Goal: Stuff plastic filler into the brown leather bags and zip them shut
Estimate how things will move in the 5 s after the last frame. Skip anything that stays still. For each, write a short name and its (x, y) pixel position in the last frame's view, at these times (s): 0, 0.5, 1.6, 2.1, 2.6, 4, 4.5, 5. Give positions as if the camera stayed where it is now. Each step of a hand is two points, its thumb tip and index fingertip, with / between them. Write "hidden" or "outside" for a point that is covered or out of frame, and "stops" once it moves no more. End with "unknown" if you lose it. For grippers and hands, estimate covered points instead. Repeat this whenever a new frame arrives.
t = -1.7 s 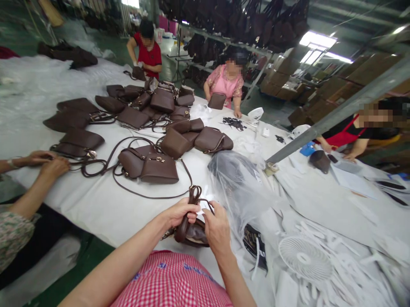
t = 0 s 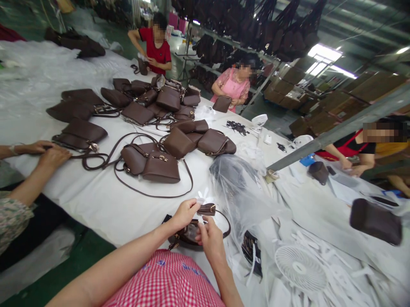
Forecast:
brown leather bag with black tag: (191, 235) (197, 237) (199, 238) (201, 237) (204, 235) (199, 235) (198, 225) (189, 216)
white paper strip: (201, 220) hidden (207, 218) (209, 216) (213, 217) hidden hidden hidden
left hand: (202, 205)/(198, 212) (203, 211)/(200, 221) (203, 218)/(206, 219) (205, 222)/(207, 212) (209, 226)/(209, 221) (203, 238)/(199, 242) (197, 244)/(191, 245) unknown
right hand: (197, 221)/(198, 217) (207, 222)/(203, 219) (210, 213)/(208, 215) (217, 200)/(215, 206) (221, 197)/(220, 201) (203, 230)/(202, 229) (229, 213)/(227, 216) (190, 193)/(189, 189)

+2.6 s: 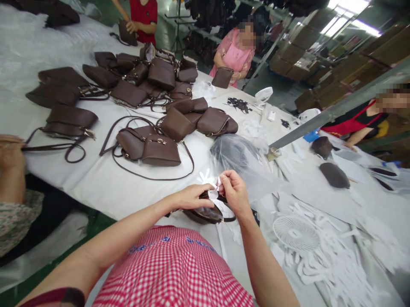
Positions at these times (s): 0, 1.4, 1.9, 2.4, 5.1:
brown leather bag with black tag: (206, 211) (201, 211) (200, 203) (191, 196) (201, 213)
left hand: (211, 204)/(211, 198) (206, 214)/(202, 217) (200, 219)/(194, 221) unknown
right hand: (222, 175)/(222, 180) (205, 207)/(204, 206) (230, 190)/(228, 193) (191, 174)/(190, 170) (194, 216)/(190, 212)

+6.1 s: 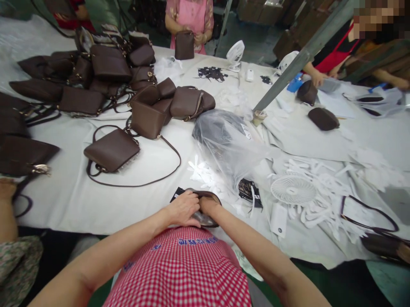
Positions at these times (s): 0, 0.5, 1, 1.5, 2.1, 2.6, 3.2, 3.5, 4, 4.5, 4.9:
brown leather bag with black tag: (204, 209) (204, 205) (200, 203) (203, 199) (211, 201) (207, 198) (204, 195) (203, 195) (202, 195) (204, 194) (207, 194)
left hand: (202, 227)/(196, 214) (207, 220)/(211, 218) (205, 219)/(207, 221) (209, 216)/(210, 217) (217, 217)/(226, 202) (222, 210)/(229, 204) (231, 210)/(228, 208) (230, 207)/(227, 208) (232, 208)/(229, 209) (232, 204)/(230, 208) (236, 203)/(232, 207)
right hand: (192, 210)/(193, 207) (224, 228)/(224, 225) (225, 223)/(220, 219) (223, 215)/(216, 202) (223, 221)/(229, 213) (230, 211)/(229, 212) (235, 207)/(229, 208) (235, 209)/(230, 211) (249, 206)/(246, 207) (312, 175)/(319, 176) (297, 184)/(294, 172)

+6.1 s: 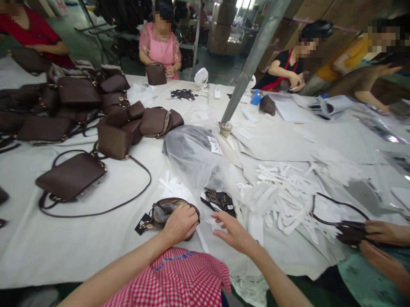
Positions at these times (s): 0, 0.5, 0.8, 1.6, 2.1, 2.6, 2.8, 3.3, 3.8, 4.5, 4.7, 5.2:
brown leather bag with black tag: (170, 213) (166, 219) (170, 227) (179, 232) (182, 235) (180, 239) (176, 238) (172, 243) (175, 238) (173, 232) (171, 230) (166, 231)
left hand: (198, 222)/(194, 223) (188, 225)/(188, 228) (175, 220)/(173, 225) (175, 247)/(174, 235) (181, 250)/(178, 241) (175, 246)/(172, 246) (172, 250)/(169, 244) (171, 246)/(172, 242) (169, 235)/(174, 235) (158, 218)/(162, 219) (153, 216)/(160, 215) (177, 250)/(173, 242)
right hand: (218, 230)/(213, 217) (185, 227)/(188, 222) (185, 230)/(189, 229) (194, 228)/(190, 230) (184, 238)/(186, 241) unknown

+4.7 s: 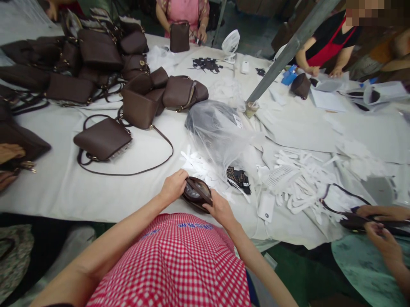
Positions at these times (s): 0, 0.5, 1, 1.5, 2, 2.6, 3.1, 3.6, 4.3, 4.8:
brown leather bag with black tag: (197, 194) (194, 194) (191, 193) (195, 194) (202, 194) (198, 188) (205, 188) (207, 187) (208, 190) (207, 194)
left hand: (183, 180)/(188, 180) (204, 209)/(201, 203) (209, 205)/(204, 200) (203, 199)/(201, 199) (190, 192)/(186, 199) (181, 189)/(182, 187) (193, 194)/(197, 189) (200, 199)/(204, 194) (201, 197)/(209, 191) (202, 200)/(212, 195)
right hand: (205, 207)/(206, 193) (205, 208)/(205, 200) (207, 205)/(206, 199) (209, 200)/(209, 198) (223, 195)/(218, 192) (197, 194)/(191, 191) (204, 195)/(202, 196) (205, 196)/(206, 196) (207, 195)/(204, 194) (210, 197)/(210, 196)

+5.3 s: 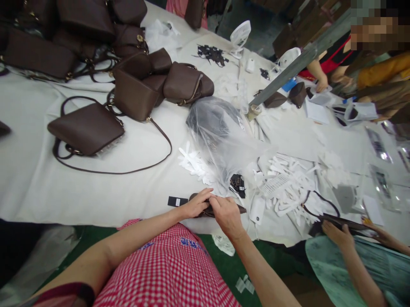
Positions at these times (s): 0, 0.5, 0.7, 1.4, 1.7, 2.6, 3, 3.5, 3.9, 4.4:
brown leather bag with black tag: (213, 206) (221, 206) (223, 201) (219, 201) (222, 201) (215, 206) (213, 207) (208, 206) (203, 206) (192, 215)
left hand: (208, 204)/(215, 200) (211, 207)/(212, 209) (213, 206)/(214, 207) (205, 205)/(215, 206) (212, 211)/(217, 211) (204, 223)/(213, 202) (199, 221)/(209, 206) (195, 219)/(206, 204) (189, 207)/(195, 198) (185, 205)/(184, 205)
right hand: (212, 201)/(210, 204) (218, 221)/(219, 212) (215, 210)/(218, 198) (219, 208)/(215, 205) (228, 209)/(222, 211) (216, 212)/(212, 219) (214, 215)/(210, 220) (203, 212)/(200, 218) (189, 213)/(186, 206) (194, 212)/(197, 204)

